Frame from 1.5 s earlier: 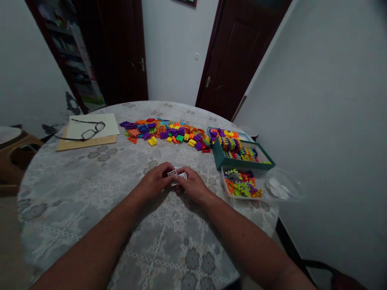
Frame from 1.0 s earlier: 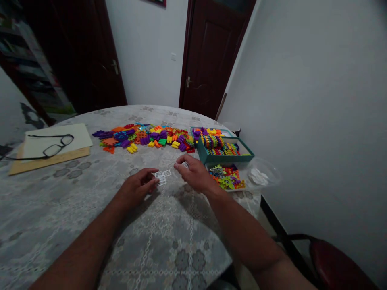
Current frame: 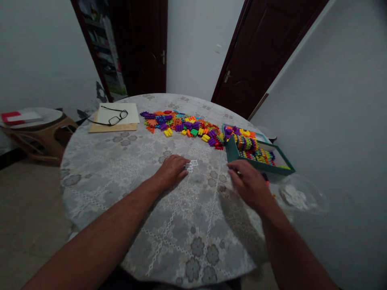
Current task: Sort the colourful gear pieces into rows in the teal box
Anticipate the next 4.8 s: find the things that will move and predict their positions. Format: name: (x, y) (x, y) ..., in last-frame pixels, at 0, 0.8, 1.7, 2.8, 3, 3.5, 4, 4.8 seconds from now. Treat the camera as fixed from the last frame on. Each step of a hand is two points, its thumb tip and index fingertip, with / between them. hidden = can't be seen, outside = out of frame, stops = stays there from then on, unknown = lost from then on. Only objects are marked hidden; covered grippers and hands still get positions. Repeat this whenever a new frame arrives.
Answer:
white lattice pieces: (192, 165) (189, 166) (187, 170) (188, 172) (188, 172) (189, 172) (186, 171) (194, 174)
left hand: (186, 172)/(191, 164) (184, 173)/(190, 160) (181, 174)/(188, 162) (182, 175)/(185, 172) (183, 175)/(185, 172) (182, 176)/(186, 172) (183, 176)/(185, 171) (185, 175)/(184, 175)
right hand: (231, 170)/(227, 167) (193, 168)/(191, 161) (190, 175)/(189, 171) (190, 178)/(189, 175) (190, 178)/(189, 175) (190, 178)/(190, 176) (191, 173)/(188, 173) (199, 176)/(201, 179)

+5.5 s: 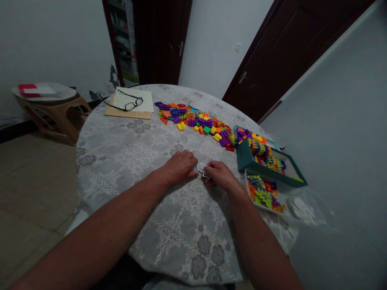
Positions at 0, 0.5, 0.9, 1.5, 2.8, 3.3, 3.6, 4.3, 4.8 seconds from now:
white lattice pieces: (202, 169) (200, 170) (196, 168) (194, 169) hidden hidden hidden hidden hidden
left hand: (196, 175)/(194, 168) (196, 175)/(197, 167) (184, 166)/(186, 165) (186, 168)/(190, 165) (194, 154)/(190, 156) (194, 154)/(190, 158) (192, 155)/(189, 159) stops
right hand: (204, 170)/(204, 172) (198, 169)/(200, 172) (200, 167)/(201, 172) (194, 168)/(195, 172) (319, 201)/(315, 202) (261, 192)/(254, 191) (190, 176)/(189, 173) (186, 176)/(185, 173) (188, 176)/(186, 175)

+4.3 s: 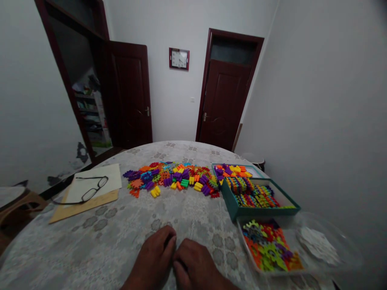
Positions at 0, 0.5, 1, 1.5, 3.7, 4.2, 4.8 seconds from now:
left hand: (174, 238)/(175, 245) (174, 237)/(174, 241) (172, 237)/(174, 240) (172, 239)/(174, 240) (188, 213)/(183, 201) (163, 236)/(156, 222) (178, 223)/(180, 219)
right hand: (177, 268)/(174, 266) (178, 269)/(175, 272) (178, 265)/(175, 271) (179, 265)/(175, 270) (181, 263)/(174, 270) (181, 256)/(175, 262) (210, 230)/(200, 226)

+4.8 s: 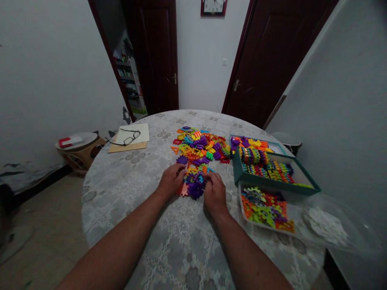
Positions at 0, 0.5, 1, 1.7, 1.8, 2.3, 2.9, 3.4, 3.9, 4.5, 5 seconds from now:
left hand: (185, 172)/(187, 170) (186, 175)/(190, 171) (189, 174)/(190, 171) (187, 174)/(190, 172) (188, 175)/(191, 171) (194, 181)/(197, 171) (177, 166)/(181, 167) (184, 170)/(186, 173) stops
right hand: (209, 182)/(202, 177) (199, 188)/(197, 183) (200, 185)/(201, 183) (206, 180)/(207, 178) (207, 179)/(208, 177) (204, 178)/(203, 173) (192, 197)/(190, 190) (206, 171)/(202, 170) (193, 165)/(198, 162) (211, 158)/(213, 158) (201, 158)/(209, 155)

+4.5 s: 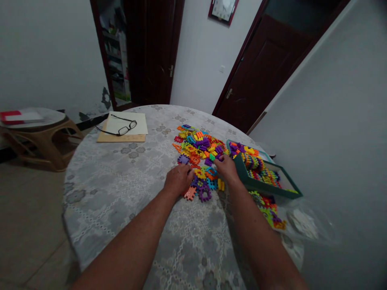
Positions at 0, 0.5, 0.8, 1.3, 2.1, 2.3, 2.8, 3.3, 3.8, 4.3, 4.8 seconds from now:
purple ridged block: hidden hidden hidden (201, 166) (200, 159) (226, 144) (258, 147) hidden hidden hidden hidden
yellow ridged block: (221, 184) (221, 184) (221, 184) (221, 184) (221, 184) (221, 184) (221, 184) (221, 184) (223, 183) (260, 140) hidden
left hand: (192, 171)/(190, 174) (191, 170)/(190, 174) (190, 170)/(190, 174) (191, 171)/(190, 174) (190, 170)/(189, 174) (190, 170)/(189, 174) (191, 170)/(189, 175) (191, 170)/(190, 174) (190, 166)/(191, 168) (187, 170)/(191, 167) (183, 160)/(181, 156)
right hand: (215, 160)/(217, 160) (205, 158)/(211, 157) (205, 163)/(206, 157) (201, 163)/(203, 164) (199, 164)/(198, 158) (222, 148)/(221, 142) (254, 136)/(257, 138) (233, 167)/(227, 162) (224, 188)/(222, 182) (259, 139)/(263, 130) (180, 207)/(178, 194)

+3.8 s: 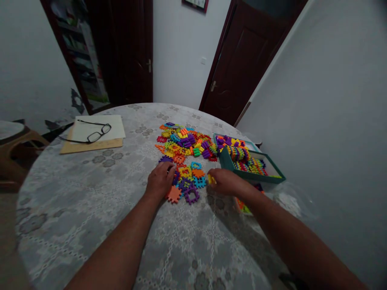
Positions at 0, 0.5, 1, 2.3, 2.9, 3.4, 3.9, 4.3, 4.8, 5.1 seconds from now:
yellow ridged block: (210, 180) (242, 132) hidden hidden hidden hidden hidden hidden hidden hidden
orange square gear piece: (174, 194) (174, 194) (169, 193) (183, 176) (179, 183) (176, 187) (181, 190) stops
purple hollow gear piece: (192, 195) (192, 195) hidden (186, 180) (182, 187) (177, 190) (180, 194) stops
blue square gear piece: hidden hidden hidden (188, 193) (188, 193) (188, 190) (193, 183) (184, 185) stops
left hand: (174, 167)/(175, 169) (171, 172)/(175, 168) (165, 162)/(163, 158) (182, 182)/(186, 172) (181, 187)/(181, 183) (175, 190)/(174, 186) (180, 195)/(179, 191) (178, 194)/(181, 183) (179, 197)/(183, 188) (178, 197)/(183, 187)
right hand: (211, 185)/(209, 179) (241, 131)/(244, 122) (166, 213)/(162, 199) (191, 181)/(186, 181) (186, 185)/(182, 184) (189, 198)/(190, 195) (194, 188)/(192, 187) (188, 190)/(185, 190) (197, 184)/(200, 174) (199, 180)/(199, 178)

